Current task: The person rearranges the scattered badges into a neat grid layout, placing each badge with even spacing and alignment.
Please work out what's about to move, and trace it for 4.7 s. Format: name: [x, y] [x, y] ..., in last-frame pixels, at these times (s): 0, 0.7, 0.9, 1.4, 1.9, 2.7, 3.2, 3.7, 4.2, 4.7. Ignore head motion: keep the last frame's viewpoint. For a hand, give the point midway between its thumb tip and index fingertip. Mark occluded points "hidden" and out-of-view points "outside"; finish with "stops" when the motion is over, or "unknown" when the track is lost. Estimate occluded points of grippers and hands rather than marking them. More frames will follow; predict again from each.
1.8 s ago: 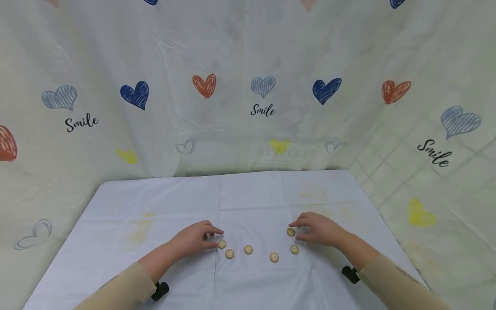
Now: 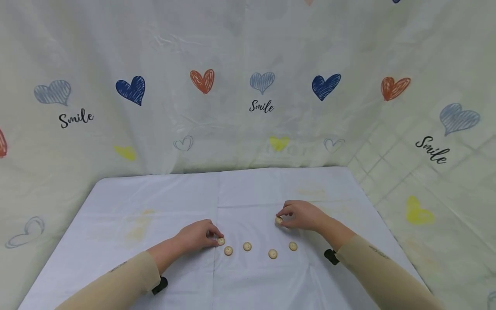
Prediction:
round gold badge: [279, 220] [246, 212] [242, 211] [234, 212] stops
right hand: [286, 223] [253, 213] [248, 212] [240, 213] [244, 210] [272, 219] [301, 238] [301, 248] stops

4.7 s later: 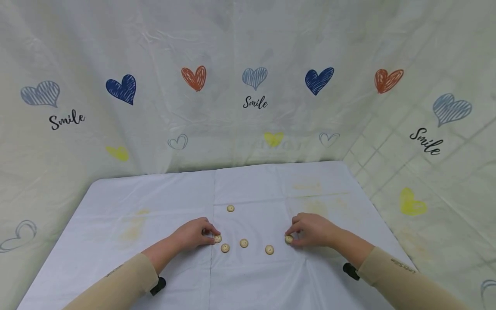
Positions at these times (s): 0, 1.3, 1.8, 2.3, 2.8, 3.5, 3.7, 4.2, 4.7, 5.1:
round gold badge: [288, 239] [269, 214] [254, 207] [248, 206] stops
right hand: [297, 242] [276, 217] [260, 209] [255, 208] [255, 208] [270, 230] [276, 236] [277, 249] [276, 253] [276, 249]

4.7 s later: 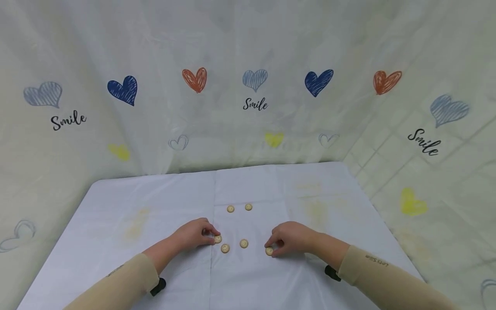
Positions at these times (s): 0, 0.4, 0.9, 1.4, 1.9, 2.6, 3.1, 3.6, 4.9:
round gold badge: [269, 251] [270, 246] [273, 231] [275, 208] [272, 205] stops
right hand: [276, 253] [276, 249] [280, 233] [282, 210] [278, 207] [275, 206] [275, 205] [263, 228] [251, 245]

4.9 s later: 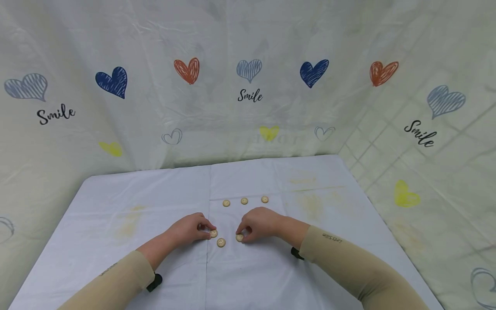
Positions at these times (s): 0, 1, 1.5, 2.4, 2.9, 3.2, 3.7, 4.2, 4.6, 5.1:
round gold badge: [239, 237] [265, 211] stops
round gold badge: [221, 243] [221, 243] [221, 243] [221, 243] [221, 243] [221, 243] [221, 243] [222, 239] [236, 221] [251, 205]
right hand: [246, 239] [271, 214] [274, 213] [272, 209] [251, 227] [235, 238] [227, 246] [228, 241] [243, 223] [258, 208]

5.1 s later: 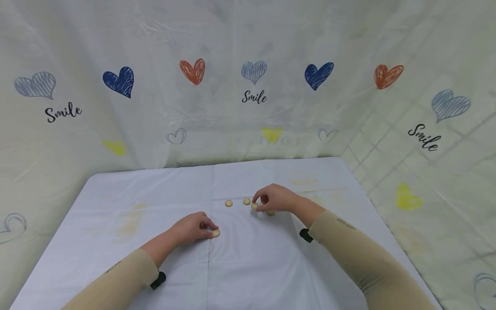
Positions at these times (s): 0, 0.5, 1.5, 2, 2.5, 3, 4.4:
round gold badge: [215, 233] [216, 233] [216, 233] [216, 233] [216, 232] [216, 232] [227, 212]
left hand: [221, 235] [222, 234] [222, 235] [223, 235] [222, 235] [223, 236] [234, 214]
right hand: [261, 209] [256, 214] [269, 209] [280, 210] [277, 214] stops

